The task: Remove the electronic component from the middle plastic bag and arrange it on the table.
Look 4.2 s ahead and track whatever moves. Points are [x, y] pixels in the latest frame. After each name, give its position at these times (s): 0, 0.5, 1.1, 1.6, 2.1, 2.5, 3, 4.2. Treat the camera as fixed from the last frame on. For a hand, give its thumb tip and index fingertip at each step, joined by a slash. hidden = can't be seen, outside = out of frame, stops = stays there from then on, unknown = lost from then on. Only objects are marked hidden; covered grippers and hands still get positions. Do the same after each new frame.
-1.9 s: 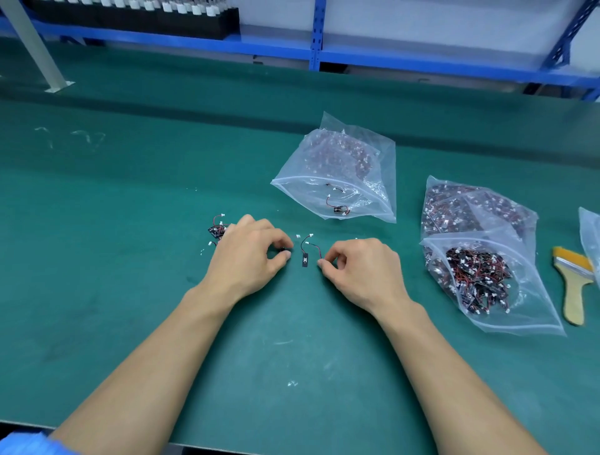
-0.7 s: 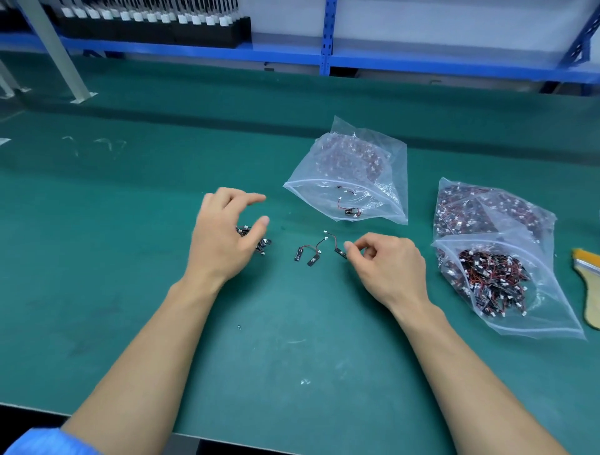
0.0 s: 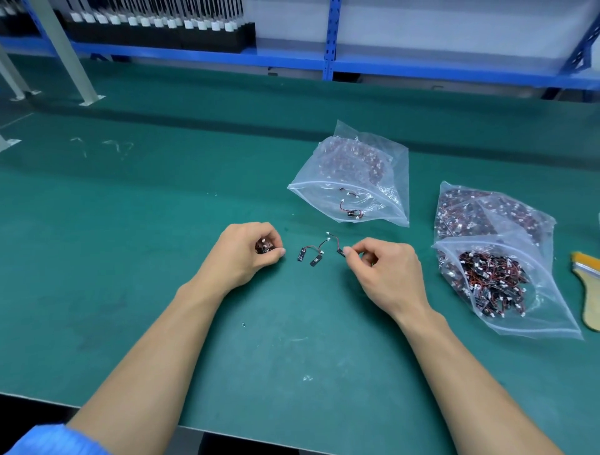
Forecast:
tangled bunch of wired components: [265, 246] [280, 262] [250, 238] [258, 247] [256, 243] [255, 237] [257, 243] [262, 240]
small black wired component: hidden hidden [308, 286] [319, 287] [318, 292] stops
small black wired component: hidden hidden hidden hidden hidden hidden [285, 242] [319, 248]
left hand: [281, 252]/[275, 252] [310, 249]/[305, 252] [279, 237]/[272, 242] [284, 251]/[275, 253] [283, 244]/[276, 247] [291, 230]/[284, 236] [286, 216]/[283, 227] [287, 217]/[286, 229]
right hand: [347, 249]/[352, 262] [295, 273]/[301, 276] [311, 289]/[324, 297] [320, 281]/[343, 296] [337, 265]/[366, 295] [284, 254]/[296, 260] [298, 242]/[301, 244] [325, 255]/[328, 253]

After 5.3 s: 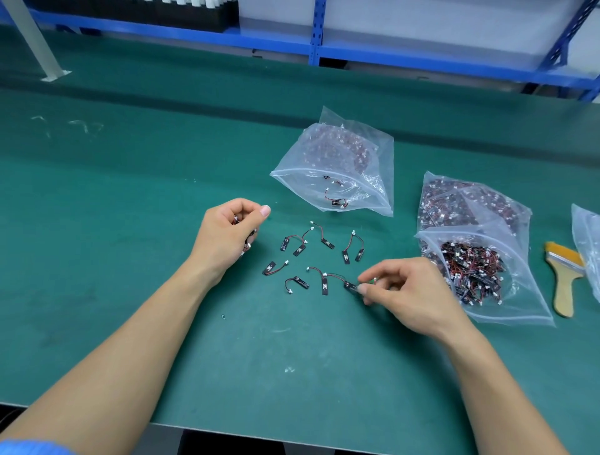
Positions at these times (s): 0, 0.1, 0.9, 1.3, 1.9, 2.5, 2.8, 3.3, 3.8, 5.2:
tangled bunch of wired components: [243, 230] [243, 230] [241, 229] [280, 214] [337, 173] [328, 171] stops
small black wired component: [357, 282] [362, 287] [370, 274] stops
left hand: [266, 208]/[263, 221] [267, 209]/[263, 221] [264, 205]/[262, 220] [308, 207]/[302, 222] [359, 152]/[344, 160] [268, 209]/[273, 211] [290, 245]/[291, 239] [306, 233]/[311, 229] [319, 256]/[340, 242] [305, 271]/[282, 258]
right hand: [359, 288]/[361, 290] [365, 284]/[361, 287] [375, 257]/[377, 264] [368, 234]/[369, 244] [363, 237]/[364, 246] [365, 236]/[366, 246] [364, 239]/[365, 246] [365, 258]/[365, 255] [373, 256]/[365, 251] [363, 257]/[363, 259]

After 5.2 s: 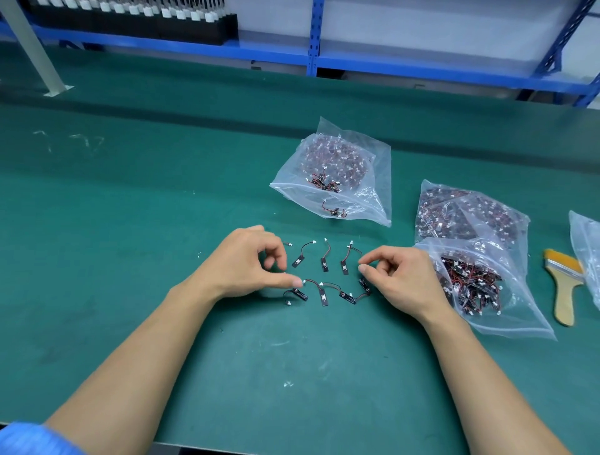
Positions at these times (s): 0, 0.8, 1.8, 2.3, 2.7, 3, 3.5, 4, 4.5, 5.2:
left hand: [303, 283]/[280, 270] [294, 267]/[272, 261] [268, 226]/[267, 220] [273, 232]/[272, 227] [273, 233]/[272, 229] [273, 233]/[273, 230] [274, 231]/[275, 231] [253, 230]/[272, 227] [243, 231]/[270, 228] [254, 231]/[272, 227]
right hand: [361, 268]/[361, 269] [366, 277]/[362, 273] [356, 261]/[365, 278] [358, 259]/[364, 275] [358, 259]/[364, 276] [357, 260]/[363, 276] [359, 258]/[365, 275] [359, 258]/[364, 274] [364, 251]/[366, 269] [374, 240]/[370, 257]

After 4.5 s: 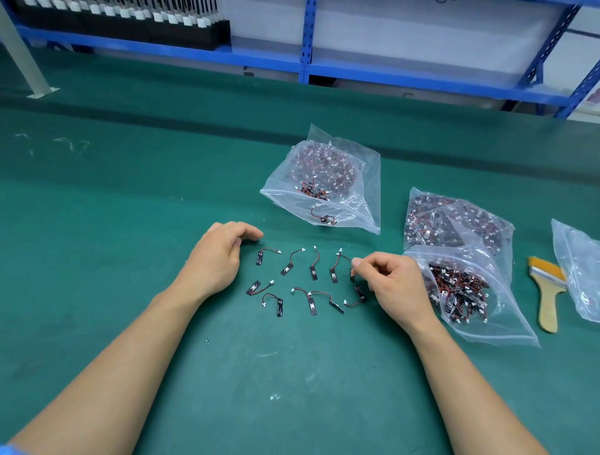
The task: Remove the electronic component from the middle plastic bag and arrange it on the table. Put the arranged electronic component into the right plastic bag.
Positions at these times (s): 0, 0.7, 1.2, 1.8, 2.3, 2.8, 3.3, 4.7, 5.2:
small clump of wired components: hidden hidden hidden hidden [358, 282] [338, 280] [340, 279] hidden hidden
left hand: [231, 238]/[259, 236] [242, 238]/[261, 234] [242, 239]/[261, 236] [302, 279]/[292, 242] [386, 316]/[369, 244] [343, 259]/[341, 258] [358, 292]/[354, 274] [491, 250]/[467, 250] [454, 257]/[467, 255]
right hand: [353, 259]/[355, 277] [363, 248]/[359, 266] [362, 249]/[358, 266] [362, 246]/[356, 263] [376, 235]/[366, 257] [373, 237]/[363, 261] [370, 239]/[363, 262] unknown

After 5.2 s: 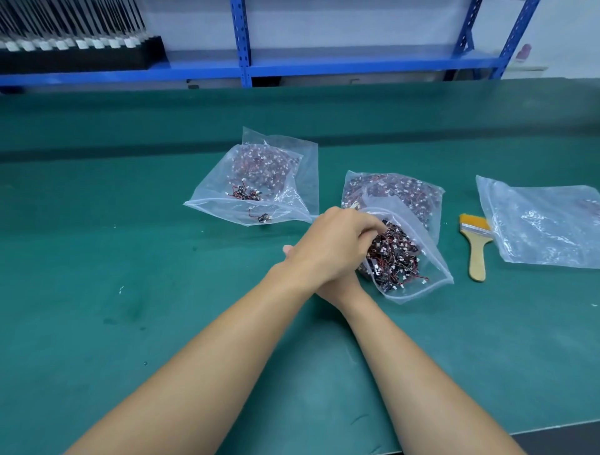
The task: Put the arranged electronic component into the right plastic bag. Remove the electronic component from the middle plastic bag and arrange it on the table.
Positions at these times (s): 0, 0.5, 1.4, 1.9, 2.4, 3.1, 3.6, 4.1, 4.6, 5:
tangled bunch of wired components: [246, 192] [246, 192] [237, 212] [227, 285] [215, 283] [216, 285] [198, 290] stops
small black wired component: hidden hidden hidden hidden [213, 270] [187, 267] [184, 268] stops
small black wired component: hidden hidden hidden hidden hidden [227, 285] [201, 287] [156, 282] stops
small black wired component: hidden hidden hidden hidden hidden hidden hidden hidden [256, 263] [242, 282]
clear zip bag of components: [262, 181] [262, 181] [260, 183] [248, 188] stops
left hand: [372, 229]/[386, 225] [290, 209]/[299, 205] [247, 218]/[248, 206] [230, 292]/[232, 263] [207, 267]/[210, 243] [181, 260]/[185, 239] [217, 284]/[217, 272] [207, 277]/[206, 272] [241, 279]/[250, 267] [224, 279]/[228, 274]

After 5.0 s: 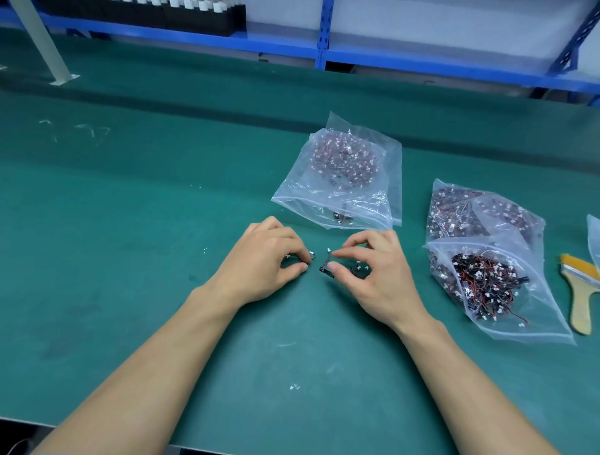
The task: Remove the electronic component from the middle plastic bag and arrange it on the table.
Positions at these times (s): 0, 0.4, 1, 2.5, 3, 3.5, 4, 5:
tangled bunch of wired components: [360, 270] [354, 275] [370, 275] [373, 285] [369, 288] [301, 293] [315, 290] [324, 300]
small black wired component: hidden hidden hidden [275, 252] [288, 252] stops
small black wired component: [327, 272] [327, 272] hidden [333, 262] [333, 262] hidden hidden hidden
small black wired component: hidden hidden hidden [341, 291] [336, 293] [272, 288] [273, 289] hidden
left hand: [307, 265]/[312, 260] [329, 277]/[336, 268] [347, 285]/[357, 273] [272, 247]/[283, 226] [287, 251]/[294, 226] [274, 227]/[279, 212] [273, 286]/[272, 282] [301, 295]/[291, 294]
right hand: [330, 264]/[332, 256] [347, 278]/[346, 268] [354, 277]/[356, 272] [350, 290]/[360, 287] [346, 293]/[354, 291] [277, 292]/[285, 291] [297, 295]/[303, 291] [321, 308]/[317, 296]

